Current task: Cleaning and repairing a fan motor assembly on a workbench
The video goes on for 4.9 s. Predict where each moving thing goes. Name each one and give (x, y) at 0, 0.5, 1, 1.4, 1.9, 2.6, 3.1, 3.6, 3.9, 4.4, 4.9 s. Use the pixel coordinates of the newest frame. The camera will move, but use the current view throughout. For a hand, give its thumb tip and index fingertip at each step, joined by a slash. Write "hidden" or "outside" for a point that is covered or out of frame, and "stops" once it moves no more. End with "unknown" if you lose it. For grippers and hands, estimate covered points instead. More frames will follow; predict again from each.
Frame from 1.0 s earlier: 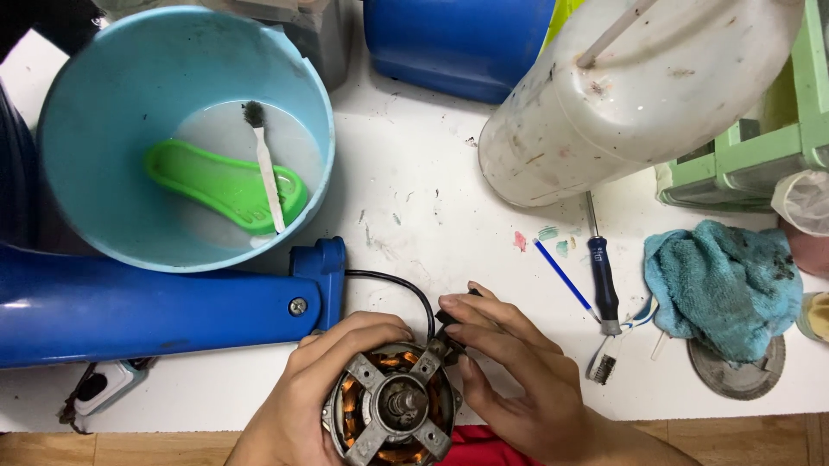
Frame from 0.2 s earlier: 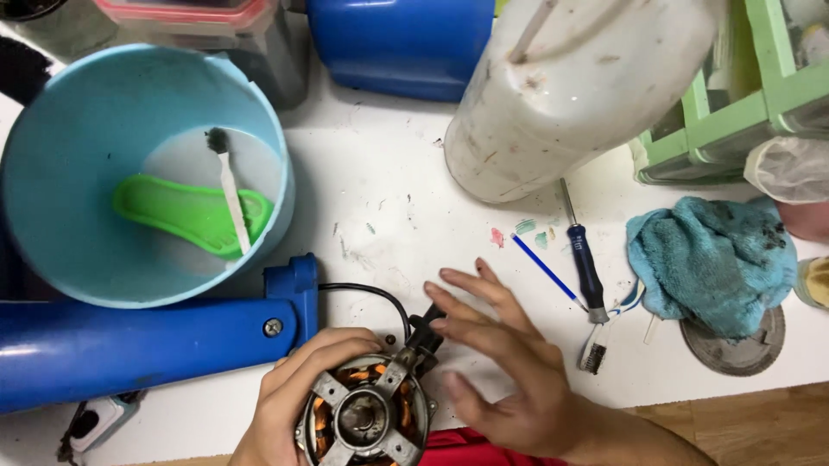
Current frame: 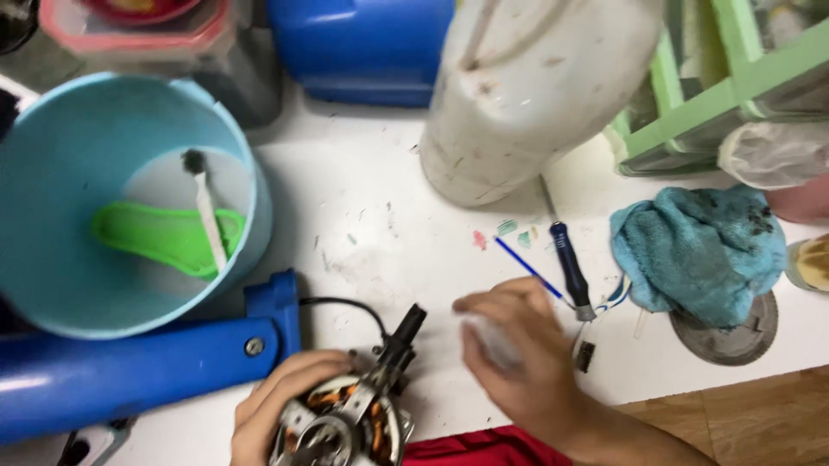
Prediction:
fan motor with copper coils: (339, 430) (341, 426) (358, 434) (358, 434) (356, 435) (359, 432) (360, 432) (362, 435) stops
small metal screw: hidden hidden (463, 350) hidden hidden (443, 398) (440, 415) (413, 399) (414, 394) (414, 391) hidden
left hand: (321, 454)/(349, 373) (314, 425)/(339, 383) (329, 431)/(363, 384) (331, 432)/(362, 381) (330, 436)/(361, 378) (340, 432)/(365, 377) (336, 436)/(364, 378) (343, 431)/(366, 381) stops
right hand: (453, 339)/(452, 316) (409, 359)/(389, 362) (461, 358)/(452, 353) (444, 387)/(451, 388) (437, 406)/(436, 386) (437, 406)/(443, 407) (432, 417)/(429, 393) (412, 396)/(415, 392) (414, 392)/(419, 390) (415, 394)/(431, 378) (407, 387)/(412, 375)

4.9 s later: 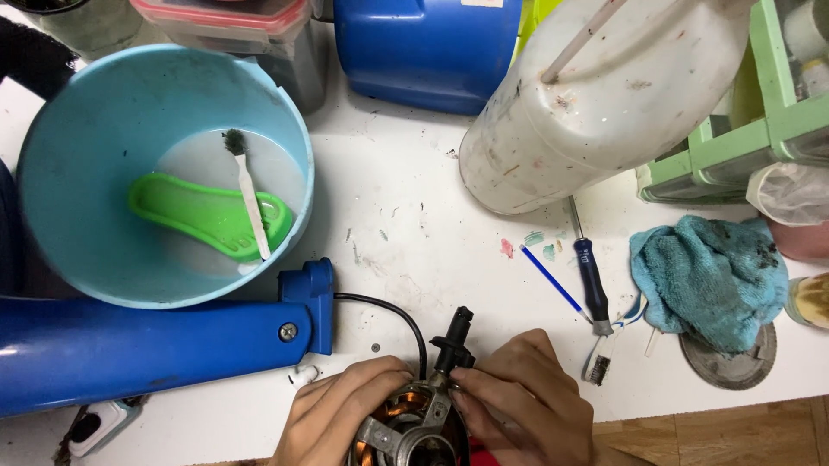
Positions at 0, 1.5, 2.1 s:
right hand: (451, 383)/(458, 372) (461, 400)/(462, 402) (461, 397)/(458, 393)

